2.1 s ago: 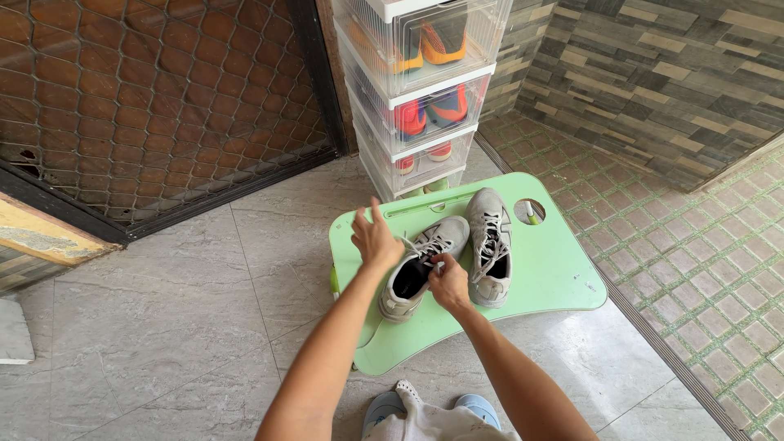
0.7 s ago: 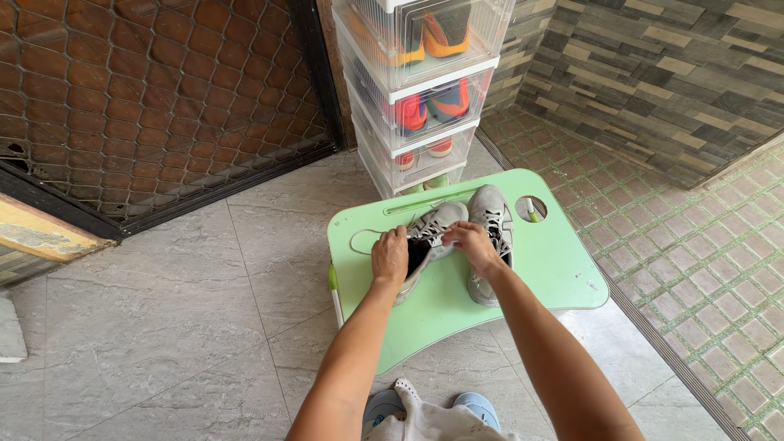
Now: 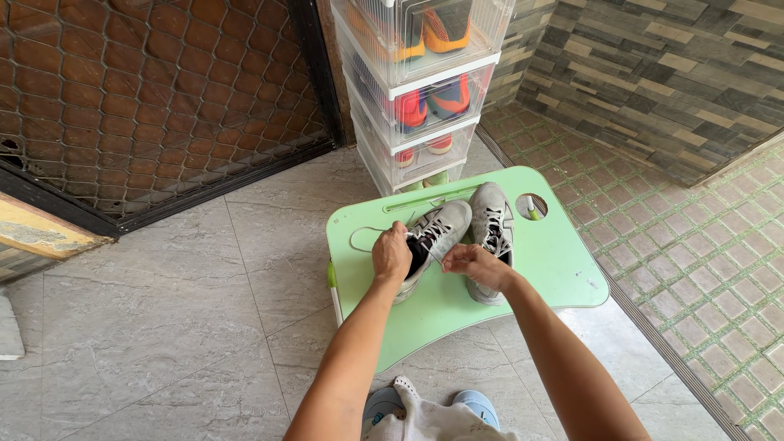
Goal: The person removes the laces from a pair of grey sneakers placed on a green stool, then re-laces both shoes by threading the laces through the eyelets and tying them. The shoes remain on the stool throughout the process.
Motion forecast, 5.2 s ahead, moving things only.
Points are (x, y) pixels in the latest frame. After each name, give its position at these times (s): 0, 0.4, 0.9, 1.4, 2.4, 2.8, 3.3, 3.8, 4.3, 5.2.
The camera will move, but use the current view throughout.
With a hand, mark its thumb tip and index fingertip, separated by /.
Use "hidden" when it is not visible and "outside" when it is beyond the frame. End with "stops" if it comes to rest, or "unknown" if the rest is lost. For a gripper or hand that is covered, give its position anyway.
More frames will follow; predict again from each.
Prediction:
right hand: (450, 268)/(450, 271) (457, 255)/(459, 259) (470, 254)/(467, 258) (493, 278)/(489, 275) (480, 230)/(486, 233) (504, 214)/(510, 215) (417, 232)/(418, 230) (423, 224)/(424, 222) (421, 223)/(420, 227) (430, 230)/(429, 234)

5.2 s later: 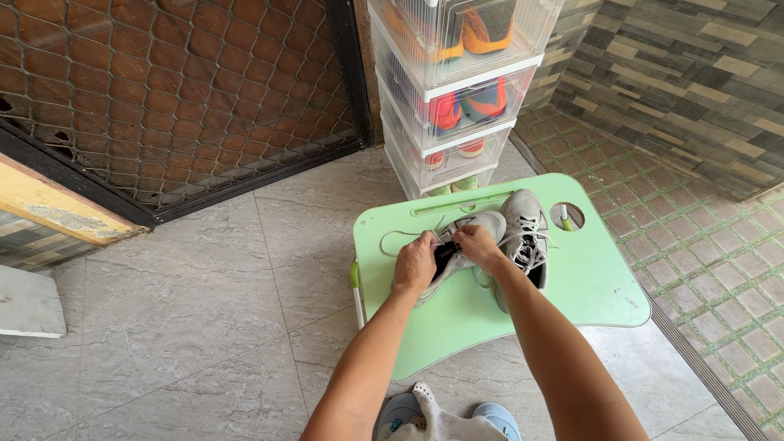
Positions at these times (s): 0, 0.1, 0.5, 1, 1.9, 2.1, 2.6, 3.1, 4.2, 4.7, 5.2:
white shoelace: (448, 234) (448, 234) (453, 237) (452, 238) (467, 240) (466, 240) (466, 237) (455, 236) (477, 241) (462, 235) (459, 234)
left hand: (433, 247)/(431, 242) (432, 248)/(431, 243) (431, 248)/(430, 244) (433, 249)/(431, 244) (431, 247)/(430, 244) (431, 247)/(430, 244) (430, 247)/(430, 244) (429, 250)/(431, 245) (431, 249)/(430, 245) (432, 248)/(435, 245) (450, 261)/(445, 255)
right hand: (455, 236)/(453, 240) (456, 234)/(454, 241) (458, 225)/(457, 227) (457, 233)/(459, 233) (494, 203)/(489, 207) (483, 221)/(484, 223) (499, 213)/(495, 204) (451, 239)/(450, 231) (527, 177)/(526, 183) (473, 250)/(467, 244) (460, 254)/(466, 249)

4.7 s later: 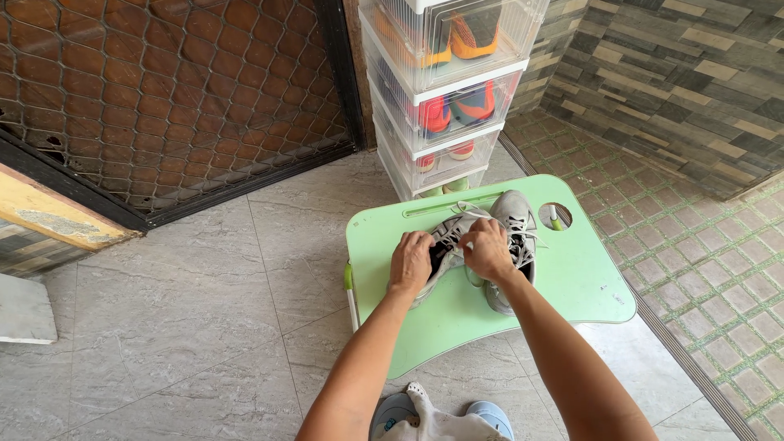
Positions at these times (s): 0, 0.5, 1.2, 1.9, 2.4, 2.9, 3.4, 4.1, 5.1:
left hand: (426, 249)/(429, 245) (444, 261)/(438, 255) (441, 261)/(438, 259) (440, 254)/(437, 251) (437, 250)/(437, 244) (432, 242)/(427, 239) (429, 244)/(429, 241) (426, 254)/(429, 244) (421, 257)/(427, 250)
right hand: (466, 250)/(461, 244) (454, 254)/(460, 249) (450, 253)/(454, 254) (442, 245)/(442, 255) (444, 243)/(447, 246) (447, 250)/(447, 240) (449, 248)/(447, 247) (458, 250)/(456, 243) (467, 236)/(466, 239)

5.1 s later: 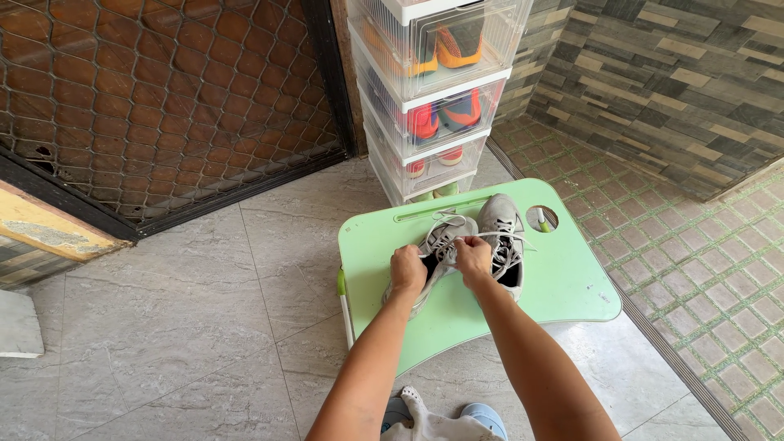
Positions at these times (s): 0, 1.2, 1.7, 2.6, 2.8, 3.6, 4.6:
left hand: (415, 261)/(421, 254) (410, 259)/(416, 252) (413, 256)/(418, 251) (439, 249)/(436, 243) (450, 260)/(446, 250) (443, 253)/(442, 246) (430, 268)/(429, 263)
right hand: (459, 239)/(459, 242) (470, 223)/(474, 236) (461, 218)/(458, 224) (463, 220)/(455, 220) (474, 212)/(464, 215) (447, 255)/(446, 256) (499, 225)/(494, 231)

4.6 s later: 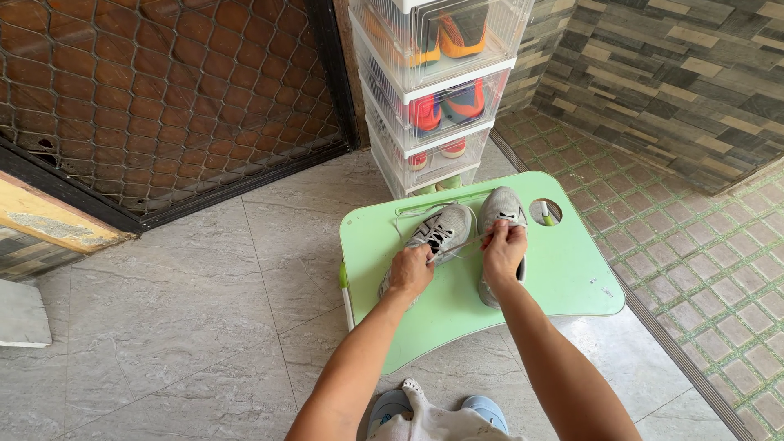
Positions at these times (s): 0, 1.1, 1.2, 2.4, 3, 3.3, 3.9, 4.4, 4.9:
left hand: (431, 263)/(430, 258) (426, 242)/(425, 240) (425, 240)/(424, 240) (408, 250)/(417, 246) (409, 252)/(416, 248) (411, 253)/(418, 249) (413, 253)/(419, 248) (412, 255)/(420, 251) (428, 254)/(428, 253)
right hand: (502, 219)/(496, 225) (434, 256)/(445, 244) (431, 257)/(443, 248) (437, 245)/(439, 244) (436, 244)/(434, 243) (449, 221)/(446, 225) (439, 241)/(439, 241) (465, 207)/(463, 210) (437, 248)/(426, 239)

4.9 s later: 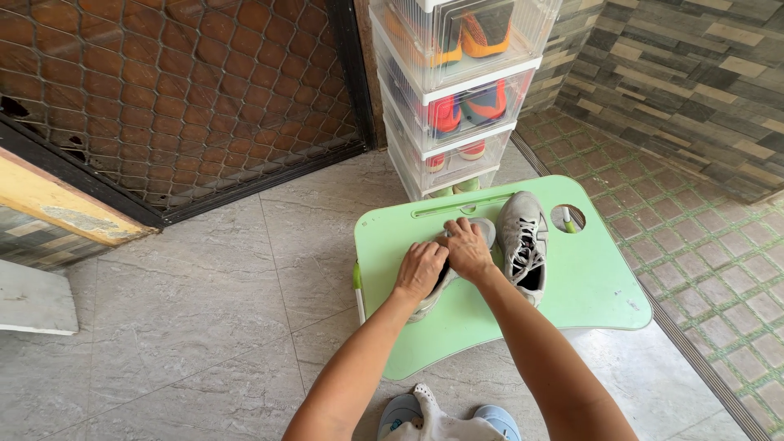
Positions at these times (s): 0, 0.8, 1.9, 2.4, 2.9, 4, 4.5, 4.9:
white shoelace: (448, 245) (456, 247) (452, 248) (464, 249) (459, 266) (458, 252) (450, 253) (453, 259)
left hand: (441, 256)/(442, 255) (427, 254)/(429, 258) stops
right hand: (451, 251)/(440, 241) (467, 218)/(466, 218) (460, 235)/(457, 229) (487, 214)/(487, 212) (454, 248)/(451, 251) (467, 217)/(465, 206) (440, 242)/(446, 244) (439, 243)/(445, 244)

